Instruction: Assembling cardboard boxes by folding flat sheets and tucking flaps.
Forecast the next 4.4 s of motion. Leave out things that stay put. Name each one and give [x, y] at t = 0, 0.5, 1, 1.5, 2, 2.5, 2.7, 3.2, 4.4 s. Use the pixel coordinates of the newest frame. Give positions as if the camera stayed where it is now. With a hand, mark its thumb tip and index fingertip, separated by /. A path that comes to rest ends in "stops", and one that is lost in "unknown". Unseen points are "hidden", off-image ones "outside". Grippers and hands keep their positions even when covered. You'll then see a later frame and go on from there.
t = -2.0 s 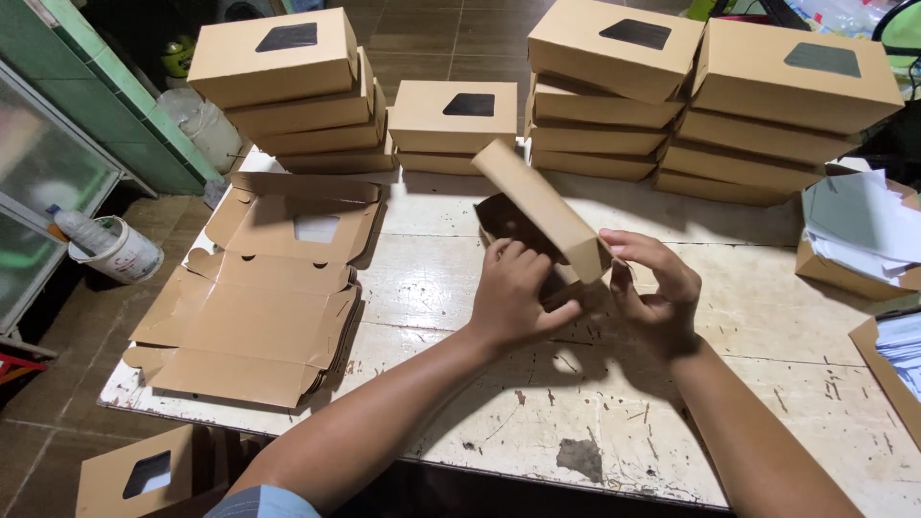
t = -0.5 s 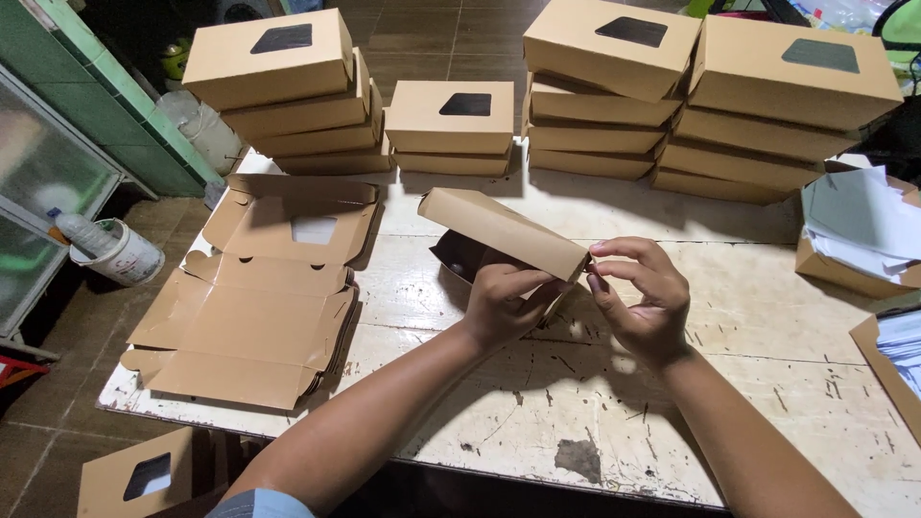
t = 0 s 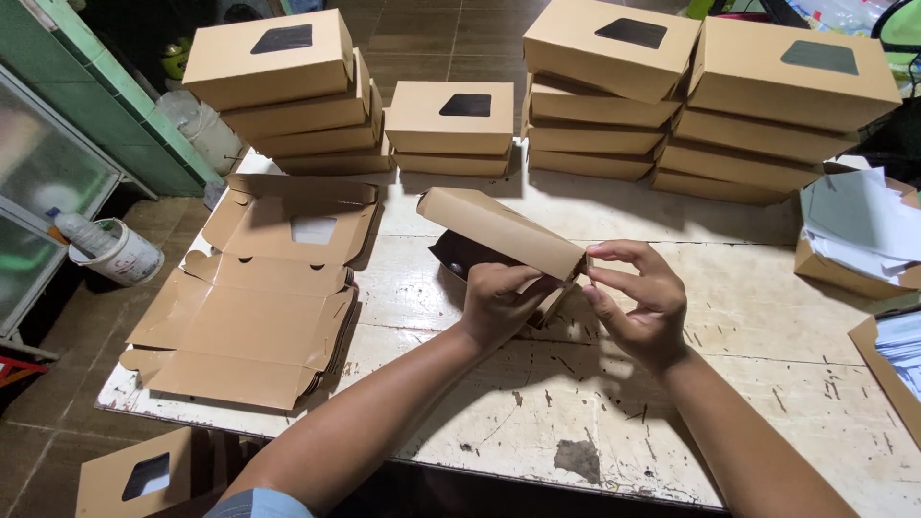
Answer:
brown cardboard box with window lid: [504, 252] [502, 252] [506, 251] [604, 271] [605, 270] [609, 275] [601, 271] [632, 274] [635, 276]
left hand: [560, 274]/[548, 282] [561, 283]/[562, 288] [565, 297]/[576, 287] [523, 275]/[503, 229] [537, 258]/[519, 241] [532, 255]/[523, 255] [530, 249]/[520, 250] [552, 278]/[565, 278] [561, 280]/[557, 272]
right hand: [583, 287]/[586, 276] [571, 293]/[584, 282] [580, 283]/[613, 250] [710, 233]/[731, 190] [694, 215]/[712, 186] [655, 236]/[706, 173] [662, 248]/[724, 188] [578, 309]/[596, 315] [583, 295]/[586, 274]

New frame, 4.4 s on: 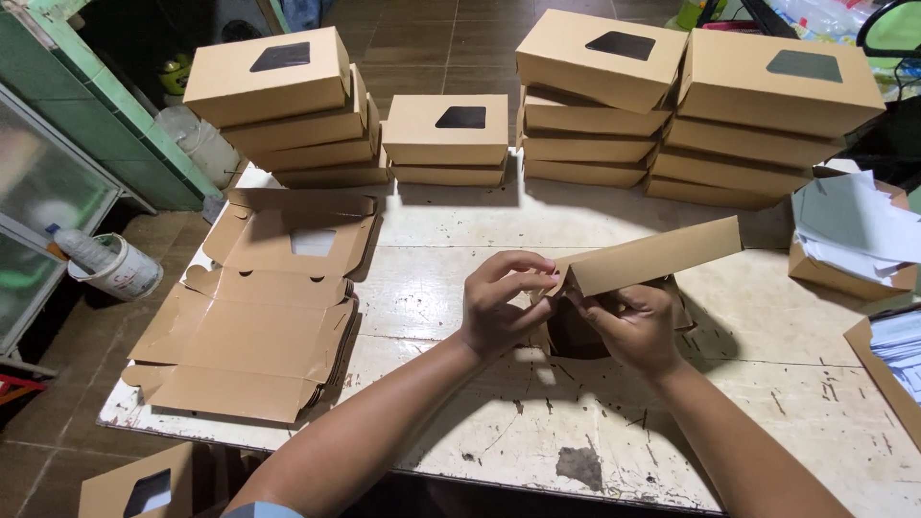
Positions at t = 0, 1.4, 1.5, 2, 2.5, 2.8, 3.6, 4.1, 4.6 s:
brown cardboard box with window lid: [633, 283] [636, 283] [636, 285] [641, 284] [643, 290] [646, 292] [634, 285] [600, 251] [567, 247]
left hand: [560, 289]/[556, 282] [563, 292]/[562, 281] [562, 291]/[563, 282] [573, 307]/[562, 278] [563, 309]/[581, 308] [567, 327]/[586, 315] [574, 306]/[589, 299] [534, 258]/[512, 208] [499, 229]/[461, 193]
right hand: [583, 303]/[584, 283] [576, 302]/[576, 279] [579, 299]/[576, 279] [568, 295]/[571, 300] [570, 309]/[566, 316] [572, 309]/[568, 303] [579, 319]/[582, 303] [552, 321]/[562, 310] [540, 334]/[562, 340]

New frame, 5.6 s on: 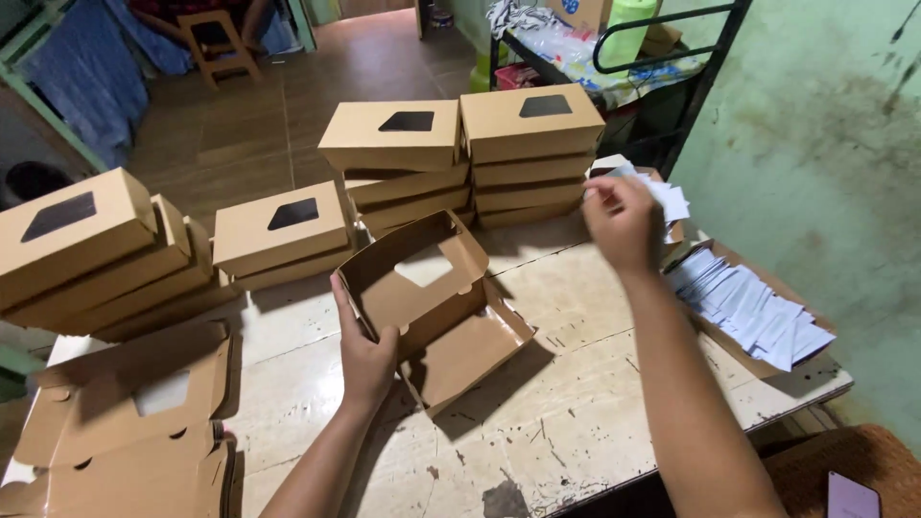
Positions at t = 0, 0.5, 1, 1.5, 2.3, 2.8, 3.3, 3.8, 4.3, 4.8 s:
white paper liner sheet: hidden [611, 199] [625, 158] [410, 354] [434, 376] [447, 371] stops
small white paper strip: hidden hidden hidden hidden hidden hidden hidden [783, 289] [773, 274] [449, 336]
left hand: [390, 341]/[330, 274] [388, 339]/[330, 272] [395, 338]/[334, 275] [384, 334]/[325, 272] [385, 336]/[329, 274] [380, 331]/[328, 278] [379, 320]/[327, 278] [376, 325]/[326, 278] [383, 324]/[326, 277] [383, 340]/[328, 278]
right hand: [589, 188]/[586, 186] [617, 229]/[616, 218] [645, 176]/[637, 182] [432, 361]/[425, 354] [432, 386]/[441, 361] [704, 230]/[705, 230] [763, 317]/[775, 294] [770, 298]/[786, 302] [791, 299]/[776, 300] [455, 348]/[443, 335]

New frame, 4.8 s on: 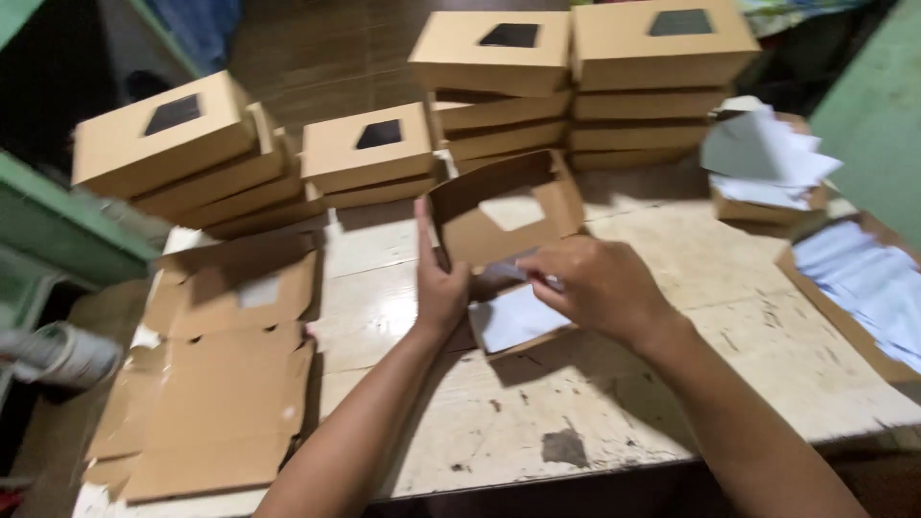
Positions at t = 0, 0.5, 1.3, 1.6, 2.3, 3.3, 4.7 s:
brown cardboard box with window lid: [511, 252] [532, 265] [525, 270] [516, 265] [525, 244] [535, 229] [536, 229]
small white paper strip: [535, 273] [496, 327] [496, 327] [496, 327] hidden hidden hidden
left hand: [461, 268]/[414, 199] [461, 268]/[428, 191] [447, 245]/[424, 211] [429, 236]/[404, 207] [448, 231]/[445, 218] [470, 277]/[485, 227] [484, 281]/[487, 216]
right hand: [538, 287]/[526, 273] [573, 217]/[581, 216] [607, 212]/[618, 202] [578, 210]/[606, 162] [589, 228]/[580, 233] [595, 266]/[570, 191] [551, 274]/[516, 224]

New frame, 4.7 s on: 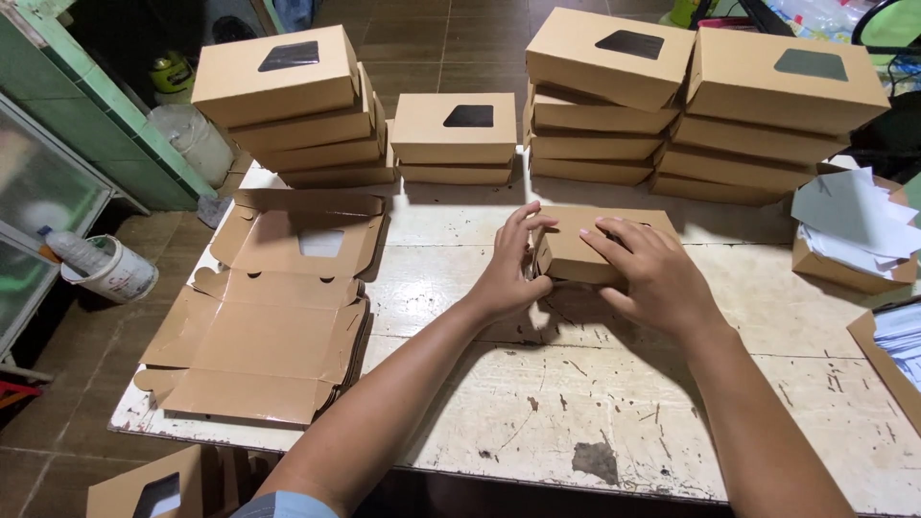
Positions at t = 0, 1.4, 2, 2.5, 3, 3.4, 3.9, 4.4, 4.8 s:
brown cardboard box with window lid: [604, 245] [631, 246] [629, 241] [629, 244] [624, 240] [594, 263] [585, 276] [585, 280] [579, 284]
left hand: [542, 284]/[558, 222] [555, 270]/[555, 269] [549, 262]/[552, 257] [554, 268]/[557, 265] [540, 255]/[537, 267] [545, 259]/[537, 219] [546, 248]/[543, 220] [537, 246]/[541, 236] [516, 240]/[526, 247]
right hand: [607, 293]/[585, 236] [596, 295]/[596, 238] [594, 281]/[591, 234] [578, 294]/[584, 234] [591, 287]/[576, 240] [628, 247]/[634, 223] [622, 242]/[624, 222] [617, 250]/[622, 229] [597, 336]/[584, 246]

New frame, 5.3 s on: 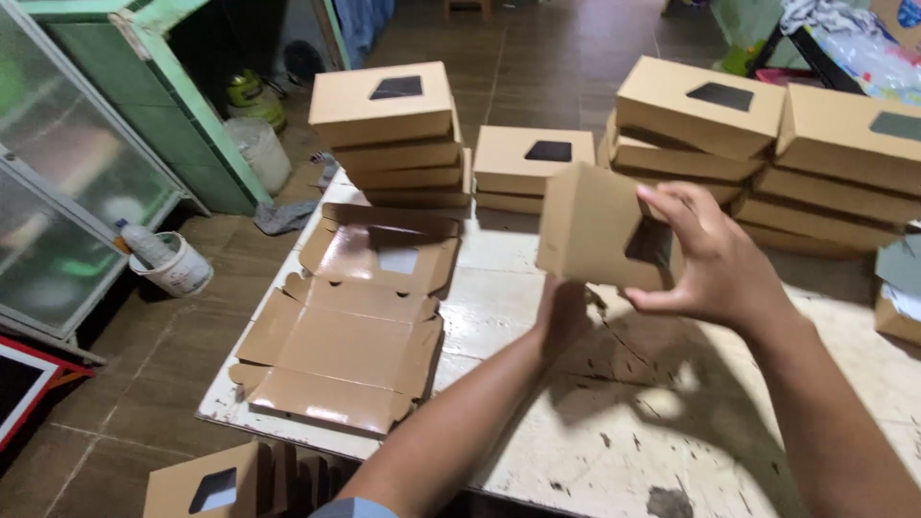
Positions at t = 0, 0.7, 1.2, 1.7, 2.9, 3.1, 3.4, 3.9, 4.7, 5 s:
brown cardboard box with window lid: [607, 230] [549, 98] [528, 137] [539, 132] stops
flat cardboard box blank with window: [357, 317] [357, 317] [357, 317] [357, 317] [362, 325] [366, 341] [346, 301] [487, 341] [577, 351] [593, 354]
left hand: [587, 260]/[602, 254] [601, 268]/[620, 264] [601, 266]/[609, 284] [627, 321]/[633, 322] [347, 435]/[369, 434] [309, 426]/[326, 415] [275, 402]/[269, 393] [539, 450]/[591, 442] [746, 410]/[705, 333] [688, 397]/[706, 340]
right hand: [634, 303]/[641, 191] [561, 136]/[553, 49] [539, 175]/[530, 100] [640, 286]/[635, 280] [633, 285]/[627, 284] [634, 286]/[628, 282] [633, 285]/[625, 280] [660, 285]/[645, 277] [714, 344]/[711, 339] [730, 324]/[720, 314]

